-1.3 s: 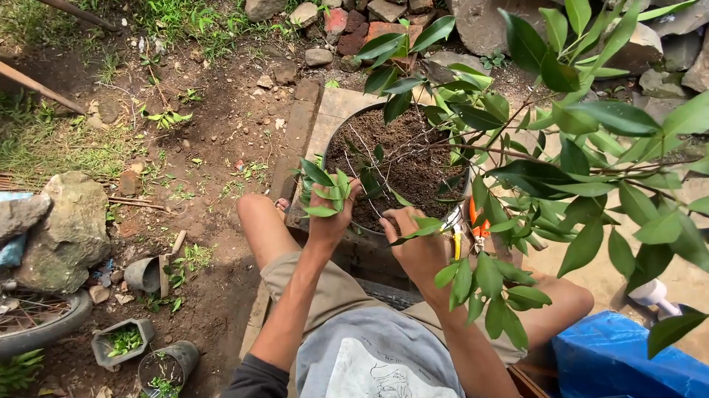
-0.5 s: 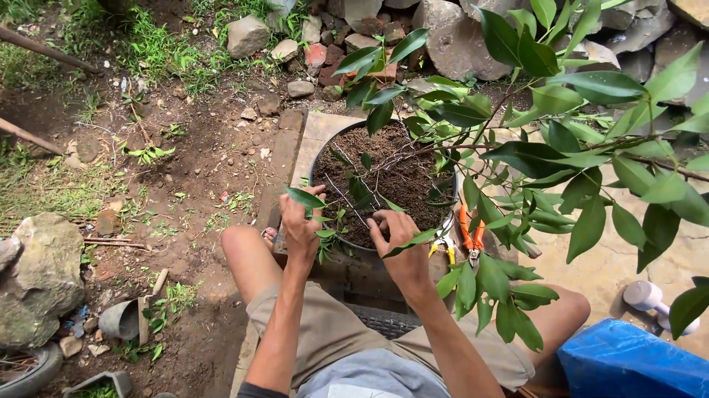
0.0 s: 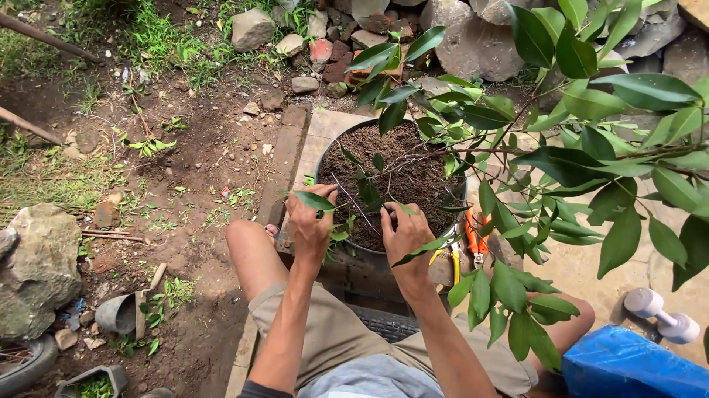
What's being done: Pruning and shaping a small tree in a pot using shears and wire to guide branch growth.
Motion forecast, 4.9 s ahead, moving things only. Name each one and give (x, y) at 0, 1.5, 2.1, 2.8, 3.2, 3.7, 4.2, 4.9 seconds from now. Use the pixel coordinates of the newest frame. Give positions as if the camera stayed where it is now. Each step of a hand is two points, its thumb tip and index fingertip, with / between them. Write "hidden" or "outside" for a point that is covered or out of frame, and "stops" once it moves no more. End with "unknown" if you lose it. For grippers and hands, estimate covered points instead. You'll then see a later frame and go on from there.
left hand: (334, 194)/(337, 189) (362, 196)/(364, 191) (374, 200)/(372, 195) (373, 199)/(368, 195) (375, 198)/(371, 195) (335, 213)/(324, 197) (424, 251)/(428, 235) (436, 203)/(449, 186)
right hand: (383, 211)/(388, 208) (393, 199)/(395, 201) (402, 202)/(404, 203) (399, 204)/(396, 206) (394, 215)/(392, 209) (415, 212)/(412, 202) (442, 195)/(443, 189) (488, 190)/(463, 177)

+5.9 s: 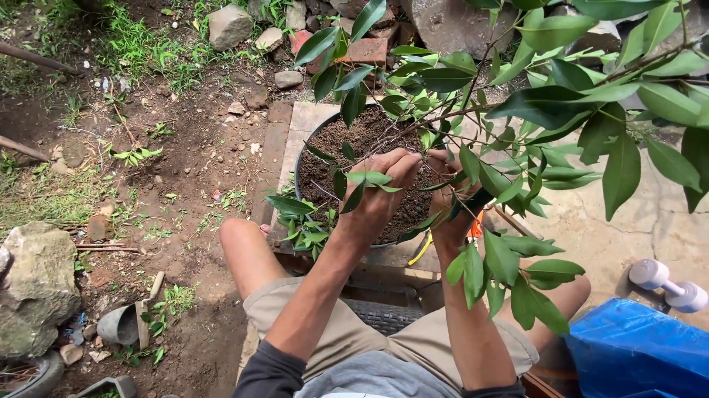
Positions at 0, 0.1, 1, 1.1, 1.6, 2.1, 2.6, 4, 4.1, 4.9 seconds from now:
short thin wire piece: hidden hidden hidden hidden (409, 169) (391, 184) (402, 175) hidden hidden (374, 260)
left hand: (413, 168)/(419, 157) (413, 168)/(419, 157) (405, 170)/(417, 163) (404, 170)/(416, 165) (394, 168)/(404, 163) (376, 180)/(380, 180) (394, 177)/(393, 170) (404, 200)/(399, 186) (401, 215)/(397, 204) (371, 262)/(372, 260)
right hand: (430, 165)/(445, 151) (428, 163)/(441, 151) (409, 178)/(418, 167) (408, 176)/(418, 167) (413, 176)/(420, 170) (409, 172)/(407, 174) (414, 169)/(413, 167) (419, 184)/(421, 181) (400, 205)/(411, 198) (381, 270)/(380, 260)

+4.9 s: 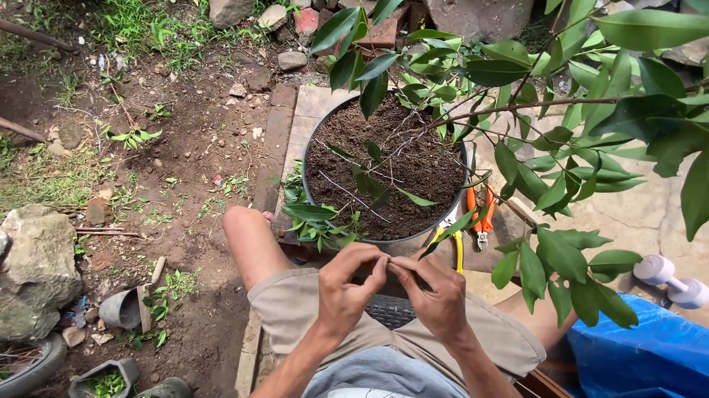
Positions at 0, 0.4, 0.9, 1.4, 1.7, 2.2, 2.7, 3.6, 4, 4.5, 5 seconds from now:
long silver wire piece: (354, 197) (354, 197) (354, 197) (354, 197) (354, 197) (354, 197) (354, 197) (344, 184) (351, 187) (375, 227) hidden
short thin wire piece: (388, 259) (397, 281) (403, 303) (397, 294) (390, 277) (395, 251) (389, 233) hidden hidden hidden hidden
left hand: (385, 261)/(385, 259) (393, 288)/(395, 281) (397, 312)/(405, 306) (391, 290)/(394, 291) (386, 270)/(386, 274) (388, 248)/(390, 246) (379, 229)/(381, 227) (316, 174)/(322, 169) (333, 180)/(333, 184) (348, 223)/(356, 225) (335, 275)/(353, 274)
right hand: (394, 269)/(394, 258) (401, 283)/(396, 278) (402, 298)/(413, 316) (399, 291)/(400, 302) (395, 283)/(389, 290) (415, 263)/(403, 248) (426, 252)/(398, 233) (368, 208)/(377, 207) (365, 204)/(379, 210) (393, 238)/(380, 233) (467, 233)/(461, 222)

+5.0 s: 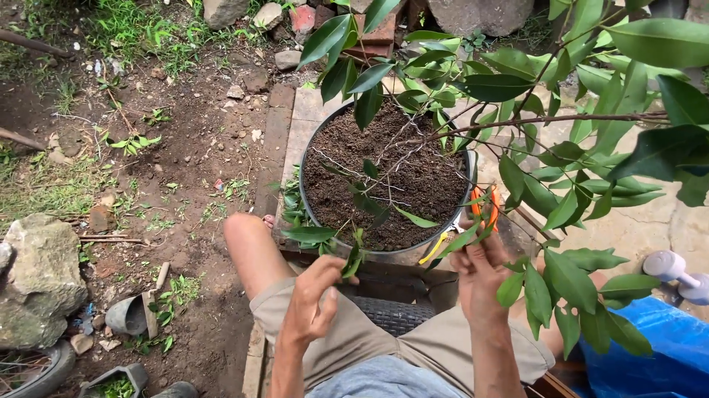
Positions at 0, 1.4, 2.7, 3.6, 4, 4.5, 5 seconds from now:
long silver wire piece: hidden hidden hidden (385, 198) (379, 214) stops
left hand: (333, 288)/(352, 285) (431, 214)/(431, 206) (419, 207)/(421, 198) (384, 242)/(390, 238) (343, 190)/(348, 196) (334, 188)/(345, 198) (337, 188)/(344, 203)
right hand: (469, 239)/(463, 227) (445, 224)/(433, 217) (441, 224)/(434, 209) (413, 262)/(404, 259) (472, 208)/(476, 218) (461, 196)/(462, 203) (457, 265)/(452, 262)

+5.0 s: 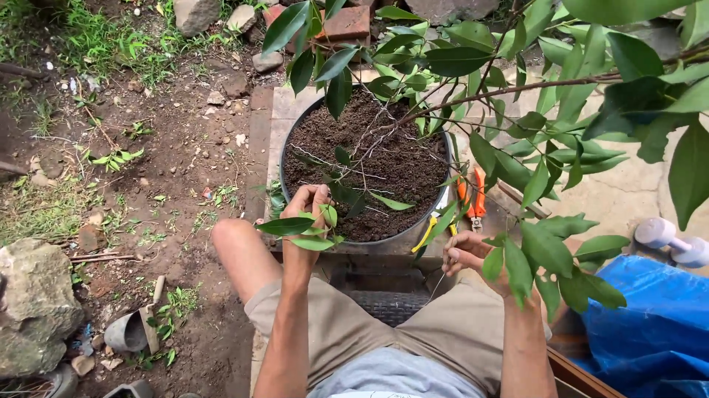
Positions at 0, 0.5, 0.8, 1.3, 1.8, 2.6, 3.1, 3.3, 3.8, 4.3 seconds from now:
long silver wire piece: (366, 207) (365, 214) (368, 217) (380, 221) (364, 212) (338, 197) (338, 197) (337, 201) (345, 207) (345, 207)
left hand: (320, 185)/(328, 200) (330, 194)/(337, 197) (332, 200)/(332, 196) (368, 212)/(367, 214) (323, 222)/(307, 205) (315, 160)/(308, 159) (293, 185)/(313, 185) (322, 202)/(327, 200) (288, 230)/(297, 235) (386, 256)/(377, 229)
right hand: (448, 251)/(443, 249) (422, 204)/(424, 199) (469, 183)/(470, 194) (391, 234)/(387, 223) (433, 238)/(417, 226) (367, 199)/(374, 188) (368, 197)/(366, 194) (363, 196)/(360, 201) (411, 222)/(402, 221) (408, 259)/(394, 261)

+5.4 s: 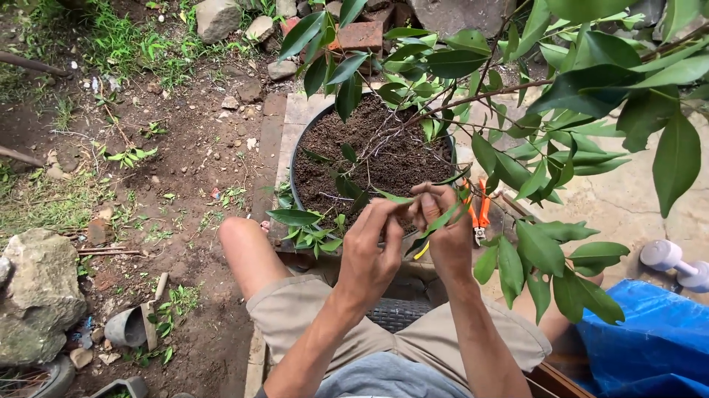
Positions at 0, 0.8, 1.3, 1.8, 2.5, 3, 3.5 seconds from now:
left hand: (397, 215)/(411, 206) (398, 214)/(406, 202) (322, 238)/(317, 220) (435, 138)/(432, 108) (440, 120)/(436, 107) (428, 115)/(425, 111) (420, 118)/(421, 111)
right hand: (426, 194)/(412, 190) (438, 204)/(424, 201) (528, 325)/(530, 301) (578, 130)/(538, 155) (538, 55)/(504, 60) (577, 34)/(590, 20) (623, 19)/(596, 11)

